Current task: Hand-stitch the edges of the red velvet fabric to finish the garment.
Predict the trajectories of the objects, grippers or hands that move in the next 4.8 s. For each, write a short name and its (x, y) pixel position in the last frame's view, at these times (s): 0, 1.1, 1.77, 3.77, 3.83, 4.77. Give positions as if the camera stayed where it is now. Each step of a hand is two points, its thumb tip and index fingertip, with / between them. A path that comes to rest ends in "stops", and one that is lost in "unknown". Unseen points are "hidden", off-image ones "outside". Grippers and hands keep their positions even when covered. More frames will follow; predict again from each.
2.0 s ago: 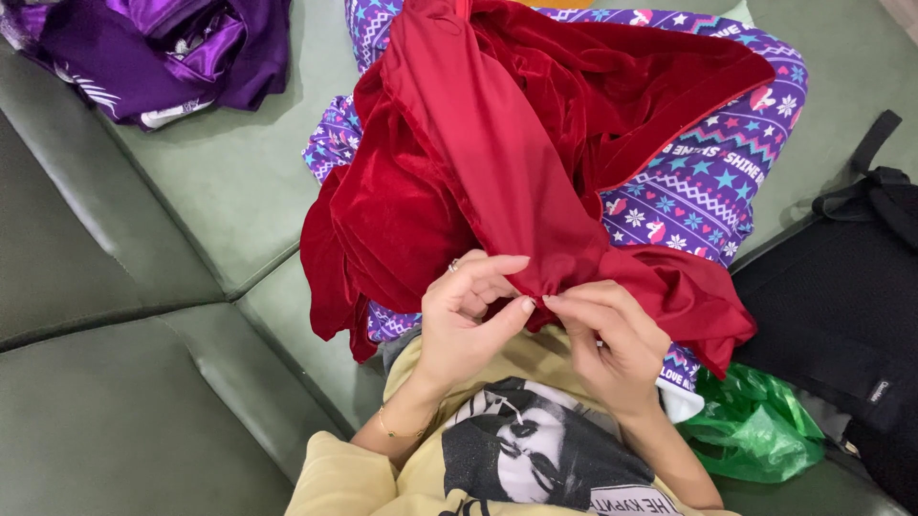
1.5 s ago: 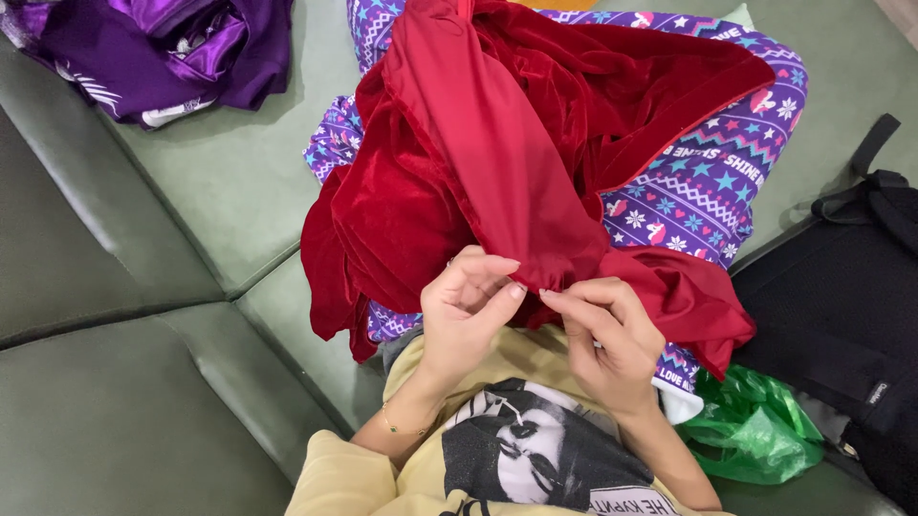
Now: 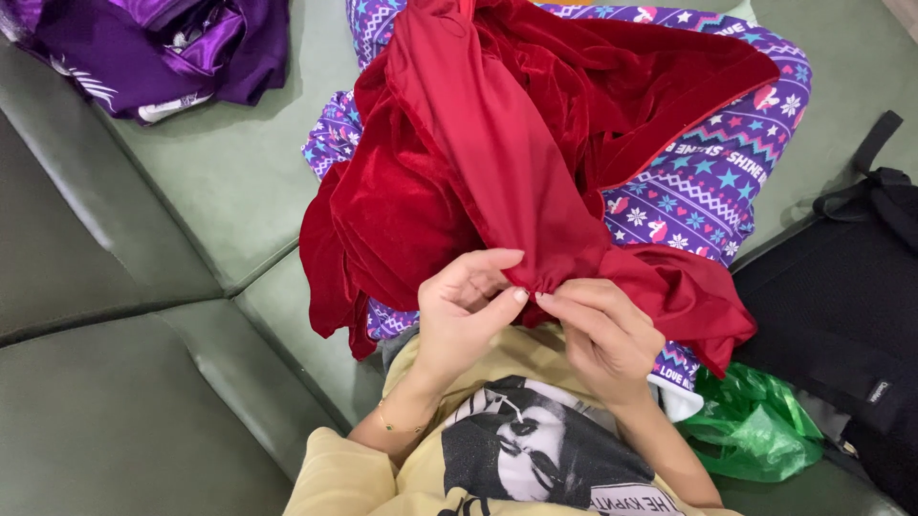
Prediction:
sewing needle with thread: (534, 295) (551, 270) (557, 263) hidden hidden hidden
left hand: (526, 293)/(516, 254) (535, 277)/(543, 255) (542, 276)/(526, 224) (531, 157)/(541, 152) (499, 127)/(505, 113) outside
right hand: (557, 288)/(541, 303) (558, 263)/(558, 256) (565, 252)/(570, 250) (656, 388)/(666, 394) (708, 428)/(708, 418) (794, 366)/(788, 386)

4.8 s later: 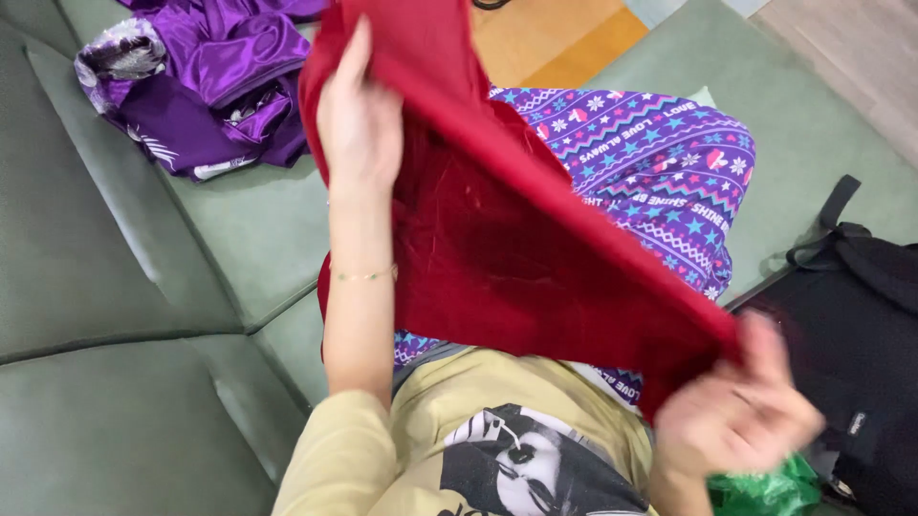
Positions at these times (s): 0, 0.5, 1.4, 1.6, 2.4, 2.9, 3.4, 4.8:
red velvet garment: (495, 201) (468, 209) (477, 209) (481, 207) stops
left hand: (380, 73)/(375, 8) (537, 303)/(545, 274) (551, 324)/(549, 293) (549, 320)/(546, 292) (549, 323)/(545, 292) (552, 329)/(547, 293) (550, 330)/(543, 294) (554, 333)/(550, 289)
right hand: (751, 377)/(746, 394) (655, 366)/(661, 372) (585, 324)/(579, 319) (578, 334)/(575, 324) (576, 329)/(569, 320) (574, 330)/(570, 322) stops

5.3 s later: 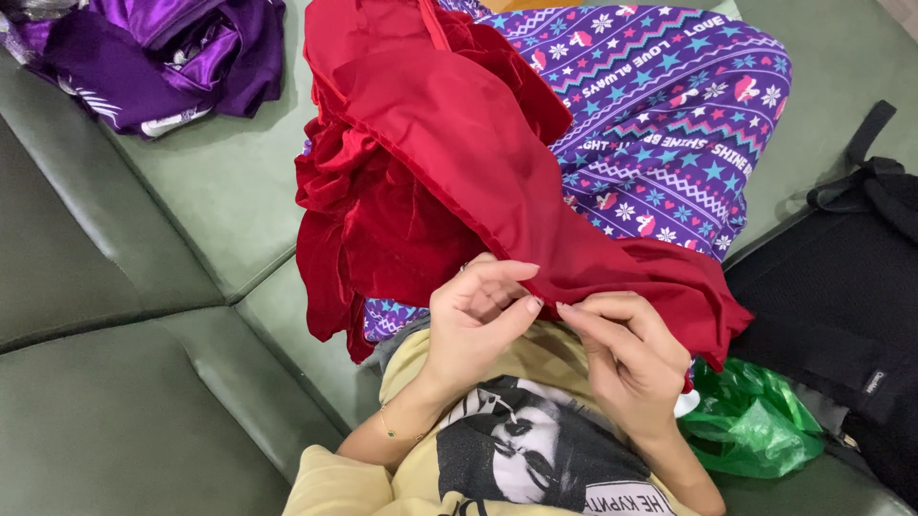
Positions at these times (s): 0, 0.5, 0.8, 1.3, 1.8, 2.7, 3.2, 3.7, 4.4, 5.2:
sewing needle with thread: (555, 305) (548, 308) (546, 309) (547, 315) (546, 315) (545, 316) (545, 317) (547, 317) (541, 303) (537, 304)
left hand: (538, 300)/(532, 270) (539, 302)/(530, 269) (539, 306)/(530, 271) (541, 313)/(533, 268) (540, 311)/(532, 272) (542, 316)/(535, 271) (543, 317)/(535, 269) (545, 318)/(537, 272) (535, 305)/(525, 269) (526, 298)/(520, 262)
right hand: (581, 314)/(565, 308) (566, 322)/(559, 312) (562, 324)/(557, 310) (568, 326)/(558, 315) (567, 329)/(558, 313) (570, 326)/(558, 316) (561, 326)/(556, 318) (566, 318)/(558, 317) stops

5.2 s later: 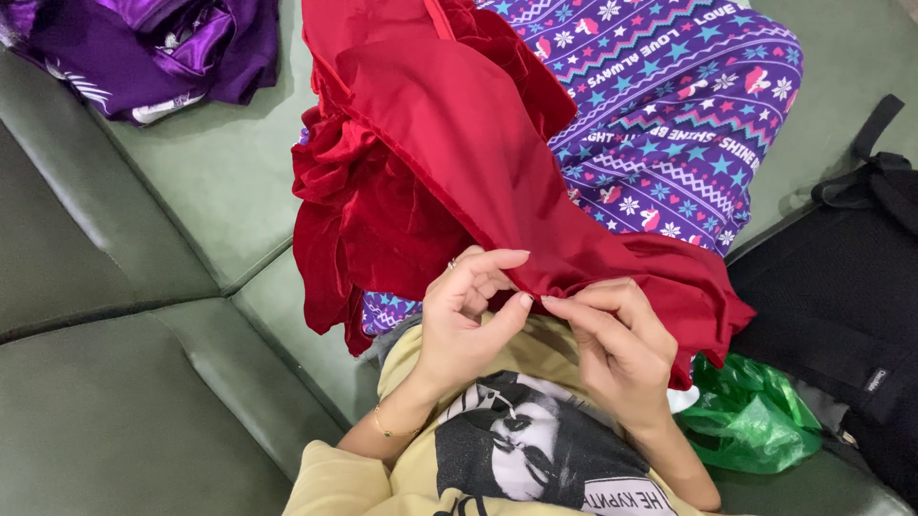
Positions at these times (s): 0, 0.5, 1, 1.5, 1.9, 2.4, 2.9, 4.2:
left hand: (528, 292)/(523, 255) (529, 293)/(521, 258) (529, 297)/(525, 257) (527, 295)/(518, 261) (516, 289)/(509, 260) (518, 293)/(510, 262) (512, 296)/(503, 256) (521, 288)/(527, 255)
right hand: (570, 306)/(551, 299) (556, 308)/(549, 299) (565, 293)/(548, 307) (556, 292)/(539, 299) (558, 294)/(539, 298) (551, 299)/(537, 303) (549, 301)/(534, 309) (542, 284)/(547, 284)

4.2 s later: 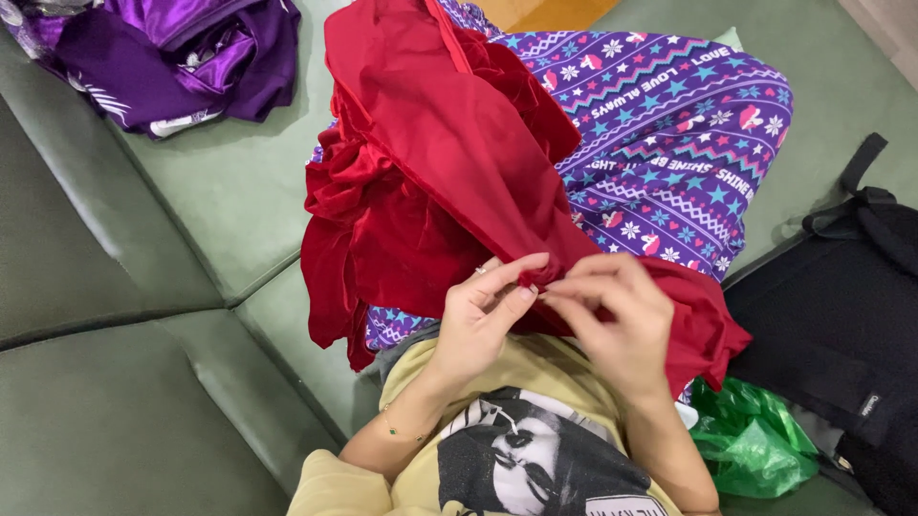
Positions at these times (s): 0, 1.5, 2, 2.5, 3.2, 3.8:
left hand: (527, 290)/(534, 259) (555, 294)/(552, 278) (531, 273)/(527, 262) (520, 291)/(515, 271) (526, 300)/(519, 272) (525, 302)/(519, 277)

